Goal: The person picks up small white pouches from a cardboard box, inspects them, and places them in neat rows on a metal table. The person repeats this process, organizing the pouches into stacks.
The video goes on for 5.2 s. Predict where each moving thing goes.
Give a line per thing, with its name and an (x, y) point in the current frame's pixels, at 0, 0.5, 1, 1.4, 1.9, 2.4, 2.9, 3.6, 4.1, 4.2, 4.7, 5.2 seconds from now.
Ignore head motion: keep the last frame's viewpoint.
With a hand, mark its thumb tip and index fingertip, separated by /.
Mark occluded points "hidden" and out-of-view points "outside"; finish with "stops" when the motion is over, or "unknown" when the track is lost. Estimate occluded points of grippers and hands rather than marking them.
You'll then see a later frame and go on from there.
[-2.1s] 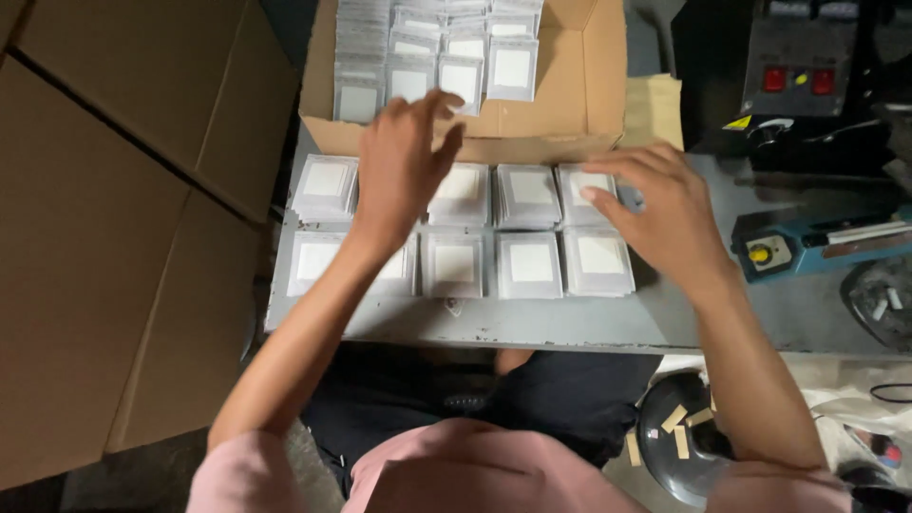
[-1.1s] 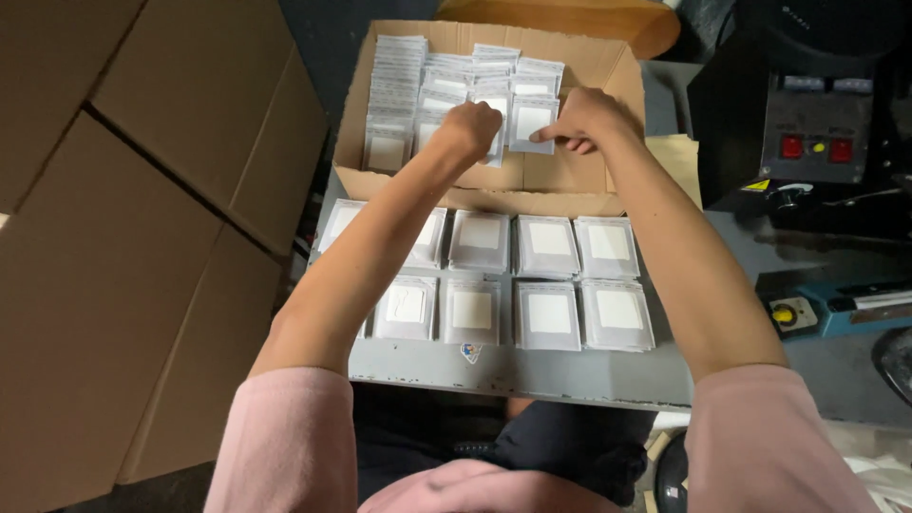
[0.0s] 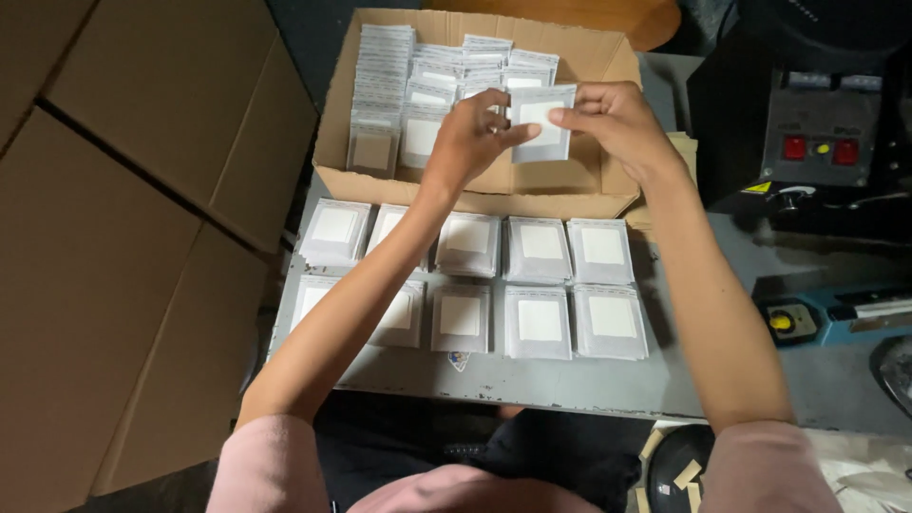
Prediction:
small white pouch: (542, 123) (539, 143) (535, 142) (530, 127) (508, 101) (510, 109) (525, 103) (525, 97) (530, 90) (525, 100) (526, 99) (514, 106)
left hand: (536, 126)/(513, 129) (530, 120)/(524, 131) (516, 117)/(518, 123) (517, 141)/(509, 135) (498, 117)/(491, 124) (510, 129)/(490, 142) (518, 147)/(505, 127) (518, 156)/(505, 143) (515, 142)/(507, 135) (519, 131)/(500, 117) (513, 172)/(508, 173) (515, 137)/(502, 138)
right hand: (548, 117)/(546, 109) (545, 118)/(539, 123) (547, 115)/(540, 119) (549, 100)/(544, 111) (528, 138)/(532, 148) (533, 121)/(533, 117) (527, 144)/(526, 119) (526, 120)/(519, 108) (528, 103)/(534, 105) (527, 116)/(537, 111) (528, 115)/(539, 109) (518, 150)/(519, 129)

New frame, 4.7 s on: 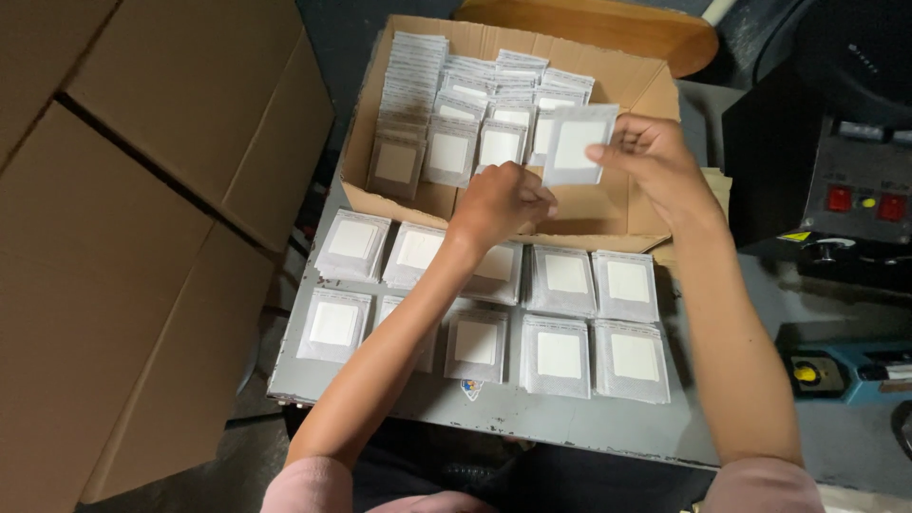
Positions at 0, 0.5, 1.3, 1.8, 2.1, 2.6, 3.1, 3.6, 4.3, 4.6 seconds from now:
small white pouch: (580, 144) (566, 150) (563, 169) (569, 177) (565, 170) (573, 154) (560, 156) (562, 153) (568, 129) (571, 146)
left hand: (548, 208)/(542, 208) (555, 174)/(539, 172) (545, 152)/(533, 171) (558, 170)/(549, 167) (546, 154)/(544, 164) (562, 172)/(545, 158) (557, 187)/(547, 176) (550, 182)/(537, 165) (556, 157)/(543, 158) (560, 162)/(531, 184)
right hand: (573, 155)/(584, 149) (559, 190)/(562, 168) (595, 175)/(562, 157) (568, 185)/(573, 165) (567, 184)/(573, 157) (576, 163)/(588, 145) (582, 152)/(580, 126) (557, 191)/(556, 178) (603, 125)/(602, 126) (603, 128)/(599, 118)

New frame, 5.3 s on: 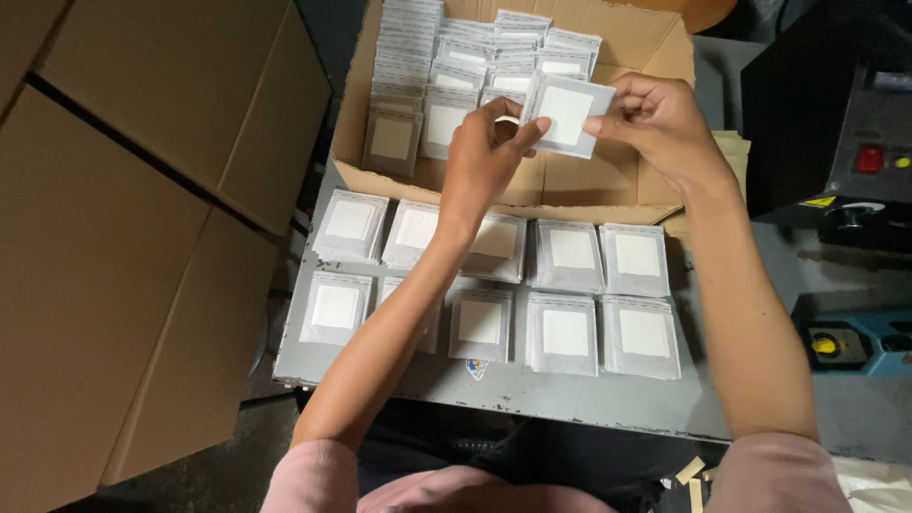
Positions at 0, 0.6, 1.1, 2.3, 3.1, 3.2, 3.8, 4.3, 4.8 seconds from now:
small white pouch: (566, 115) (567, 127) (566, 123) (568, 125) (578, 135) (577, 136) (579, 142) (595, 206) (574, 341)
left hand: (550, 120)/(528, 130) (556, 150)/(507, 153) (553, 148)/(520, 151) (560, 135)/(539, 107) (562, 138)/(535, 112) (559, 144)/(538, 118) (558, 137)/(514, 157) (554, 239)/(521, 215) (546, 349)/(527, 331)
right hand: (584, 127)/(586, 108) (588, 115)/(603, 121) (591, 111)/(595, 109) (577, 147)/(573, 119) (583, 137)/(577, 118) (577, 139)/(575, 118) (610, 119)/(633, 112) (628, 189)/(672, 164) (595, 338)/(609, 336)

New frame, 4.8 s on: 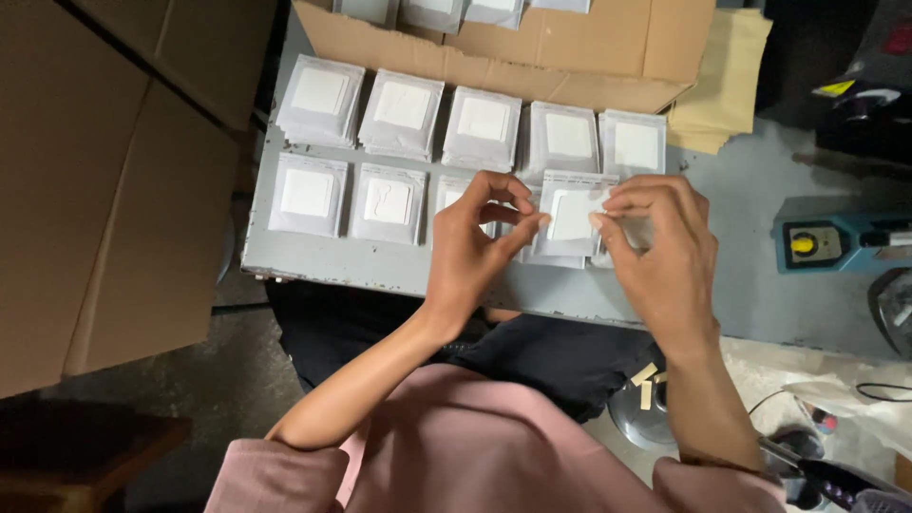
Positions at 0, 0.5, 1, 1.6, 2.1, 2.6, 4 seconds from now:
small white pouch: (573, 215) (558, 227) stops
small white pouch: (560, 4) (560, 4) (560, 4) (560, 4) (560, 4) (560, 4) outside
left hand: (544, 219)/(525, 198) (539, 230)/(531, 207) (529, 229)/(533, 205) (528, 229)/(528, 213) (483, 98)/(492, 80) outside outside
right hand: (596, 210)/(613, 205) (585, 236)/(585, 219) (554, 262)/(556, 250) (548, 263)/(552, 254) (644, 195)/(658, 189) (651, 56)/(656, 40) outside

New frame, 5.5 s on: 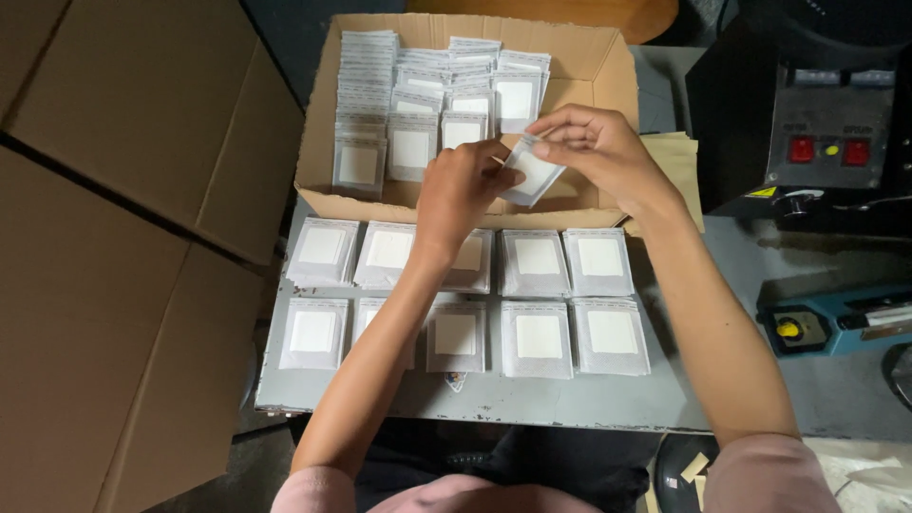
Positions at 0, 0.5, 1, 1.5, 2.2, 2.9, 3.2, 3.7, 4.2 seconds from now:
small white pouch: (530, 170) (537, 172) (520, 167) (511, 148) (523, 140) (510, 144) (512, 137) (516, 139) (518, 141)
left hand: (513, 178)/(512, 167) (509, 191)/(512, 174) (509, 171)/(506, 160) (510, 147)/(479, 167) (513, 154)/(501, 186) (508, 148)/(489, 147) (519, 173)/(495, 159) (510, 164)/(500, 147) (509, 174)/(497, 131)
right hand: (531, 153)/(527, 129) (534, 141)/(535, 131) (530, 147)/(531, 143) (535, 137)/(529, 125) (538, 142)/(533, 134) (511, 181)/(512, 155) (515, 163)/(516, 144) (519, 156)/(524, 140) (520, 177)/(522, 138)

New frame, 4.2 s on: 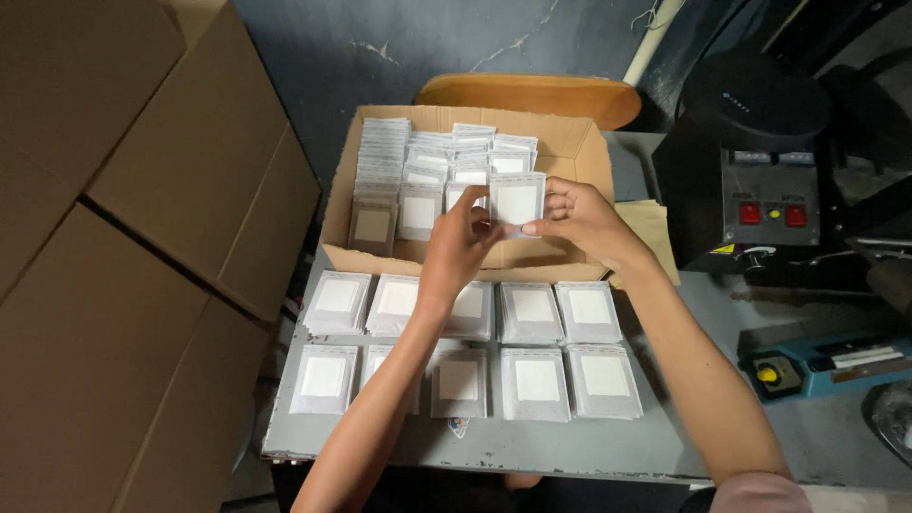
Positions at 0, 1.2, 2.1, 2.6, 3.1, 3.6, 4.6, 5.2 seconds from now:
left hand: (509, 231)/(498, 197) (487, 214)/(496, 202) (499, 224)/(486, 225) (504, 234)/(490, 225) (512, 227)/(490, 214) (503, 216)/(496, 225) (500, 213)/(480, 195) (499, 221)/(471, 189)
right hand: (518, 233)/(518, 202) (540, 228)/(526, 195) (525, 208)/(524, 205) (537, 190)/(533, 191) (531, 192)/(533, 192) (516, 246)/(511, 209) (529, 214)/(527, 189) (526, 212)/(533, 175)

